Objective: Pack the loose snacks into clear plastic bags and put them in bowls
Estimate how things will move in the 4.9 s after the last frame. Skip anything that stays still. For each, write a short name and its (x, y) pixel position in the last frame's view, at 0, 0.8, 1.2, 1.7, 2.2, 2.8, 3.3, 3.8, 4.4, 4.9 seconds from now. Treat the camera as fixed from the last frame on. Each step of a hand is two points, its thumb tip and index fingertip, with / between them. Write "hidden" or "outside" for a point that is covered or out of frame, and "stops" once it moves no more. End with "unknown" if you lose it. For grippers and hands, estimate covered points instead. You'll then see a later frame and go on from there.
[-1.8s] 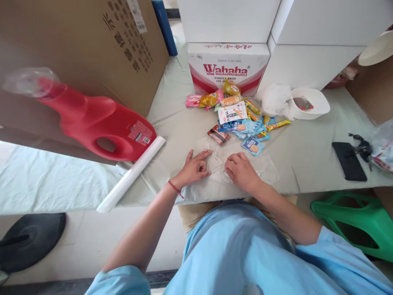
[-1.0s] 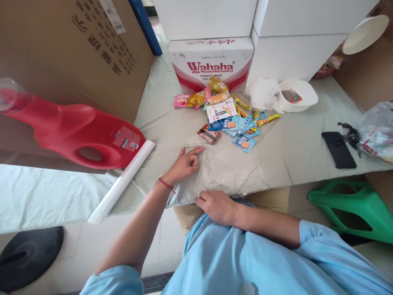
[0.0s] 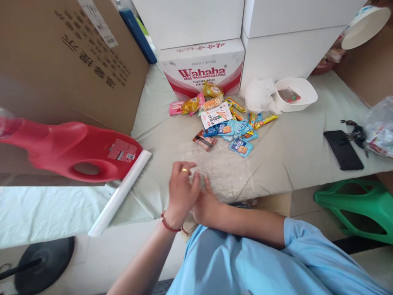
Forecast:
clear plastic wrap sheet: (221, 172) (216, 180) (216, 180) (216, 180) (216, 180) (216, 180) (216, 180) (215, 183) (211, 181) (213, 163)
dark blue snack packet: (213, 131) (208, 134) (210, 131) (200, 141) (217, 118) (212, 167) (210, 172) (215, 169) stops
red and black snack packet: (204, 141) (204, 141) (204, 141) (203, 149) (213, 130) (213, 171) (211, 176) (216, 177) stops
left hand: (194, 170)/(195, 164) (201, 180)/(197, 165) (201, 181)/(197, 165) (201, 181)/(196, 165) (201, 179)/(192, 164) (201, 178)/(192, 162) (200, 178)/(191, 163) (182, 194)/(195, 182) (194, 193)/(195, 196) (182, 173)/(178, 171)
right hand: (187, 203)/(180, 193) (202, 128)/(215, 128) (209, 131)/(215, 132) (198, 150)/(205, 138) (211, 133)/(210, 129) (217, 174)/(211, 163) (214, 176)/(204, 164) (247, 204)/(239, 191) (239, 174)/(234, 176) (226, 138)/(225, 139)

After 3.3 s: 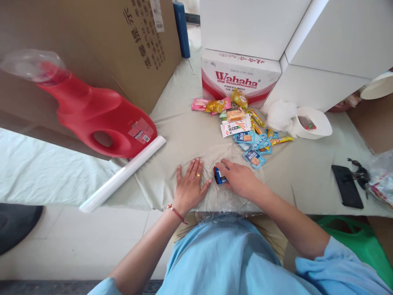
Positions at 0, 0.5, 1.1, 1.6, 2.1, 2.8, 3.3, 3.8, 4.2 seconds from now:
clear plastic wrap sheet: (227, 188) (225, 187) (224, 184) (226, 167) (228, 168) (225, 175) (235, 175) (238, 175) (232, 172)
left hand: (209, 179)/(203, 162) (188, 191)/(203, 181) (202, 192)/(201, 196) (192, 169)/(188, 166) (219, 178)/(226, 170) (186, 172)/(190, 169) (216, 175)/(214, 177) (226, 188)/(233, 172) (226, 187)/(232, 176)
right hand: (225, 180)/(217, 166) (251, 216)/(245, 201) (253, 184)/(246, 185) (243, 146)/(240, 147) (225, 151)/(223, 149) (227, 186)/(214, 182) (226, 185)/(215, 183) (249, 175)/(255, 166) (235, 164)/(236, 165)

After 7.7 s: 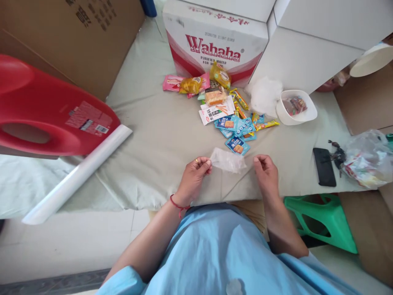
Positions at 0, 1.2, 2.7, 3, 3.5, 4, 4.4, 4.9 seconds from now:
clear plastic wrap sheet: (228, 161) (222, 173) (227, 169) (218, 169) (210, 164) (211, 177) (218, 178) (212, 178)
left hand: (213, 162)/(211, 164) (238, 170)/(231, 176) (199, 168)/(196, 169) (178, 155)/(176, 155) (165, 191)/(169, 195) (178, 184)/(172, 166) (188, 179)/(184, 184) (189, 180)/(185, 180)
right hand: (253, 161)/(253, 161) (236, 180)/(229, 178) (267, 159)/(265, 162) (268, 154)/(267, 158) (260, 151)/(261, 153) (244, 141)/(247, 142) (253, 145)/(252, 140) (225, 170)/(222, 147)

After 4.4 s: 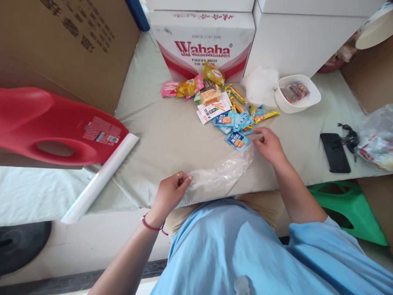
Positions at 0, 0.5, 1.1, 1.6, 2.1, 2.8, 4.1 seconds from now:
clear plastic wrap sheet: (221, 174) (213, 175) (209, 170) (203, 160) (186, 167) (199, 175) (201, 167)
left hand: (192, 176)/(189, 181) (193, 177)/(190, 177) (190, 181)/(184, 167) (190, 198)/(194, 192) (164, 190)/(168, 191) (185, 168)/(182, 172) (187, 169)/(186, 176)
right hand: (253, 138)/(252, 133) (226, 165)/(221, 143) (220, 159)/(214, 153) (193, 125)/(187, 128) (180, 131)/(177, 128) (231, 175)/(225, 170) (234, 120)/(234, 119)

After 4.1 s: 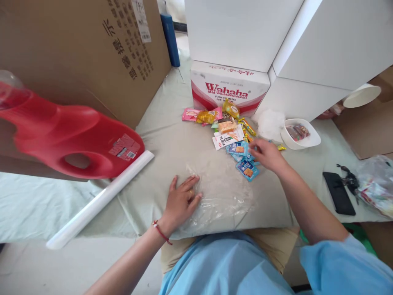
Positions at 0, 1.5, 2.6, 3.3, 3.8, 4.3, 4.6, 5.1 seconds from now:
clear plastic wrap sheet: (220, 193) (220, 193) (221, 201) (219, 184) (222, 184) (208, 183) (210, 187) (227, 186)
orange cracker packet: (227, 127) (235, 178) (222, 186) (222, 186) (222, 186) (215, 185) (215, 184) (216, 179)
left hand: (198, 194)/(195, 202) (191, 192)/(193, 175) (183, 229)/(193, 208) (187, 179)/(184, 184) (196, 177)/(181, 155) (194, 176)/(192, 177) (188, 180)/(187, 182) (221, 196)/(227, 185)
right hand: (248, 151)/(247, 150) (234, 187)/(229, 172) (254, 218)/(249, 218) (247, 167)/(247, 169) (215, 159)/(215, 154) (217, 187)/(213, 187) (218, 197)/(210, 196) (242, 185)/(240, 174)

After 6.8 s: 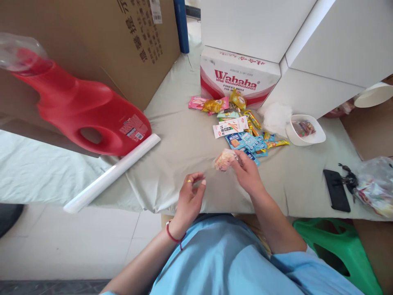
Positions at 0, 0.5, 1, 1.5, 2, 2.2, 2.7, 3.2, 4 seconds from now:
clear plastic wrap sheet: (225, 160) (247, 166) (305, 135) (308, 135) (312, 136) stops
orange cracker packet: (225, 160) (245, 166) (305, 135) (308, 135) (312, 137) stops
clear plastic wrap sheet: hidden hidden hidden (291, 117) (301, 123) (271, 157) (242, 178) (244, 182) (220, 174)
left hand: (204, 180)/(204, 175) (224, 177)/(222, 175) (189, 181)/(189, 179) (189, 183)/(189, 180) (195, 182)/(193, 181) (231, 181)/(229, 184) (231, 182)/(223, 184) (228, 183)/(225, 183) (206, 165)/(205, 172)
right hand: (229, 158)/(226, 154) (255, 166)/(250, 159) (301, 130)/(308, 127) (301, 111)/(296, 111) (297, 132)/(303, 136) (267, 170)/(274, 173) (262, 183)/(262, 186) (253, 179)/(254, 185) (263, 176)/(259, 178)

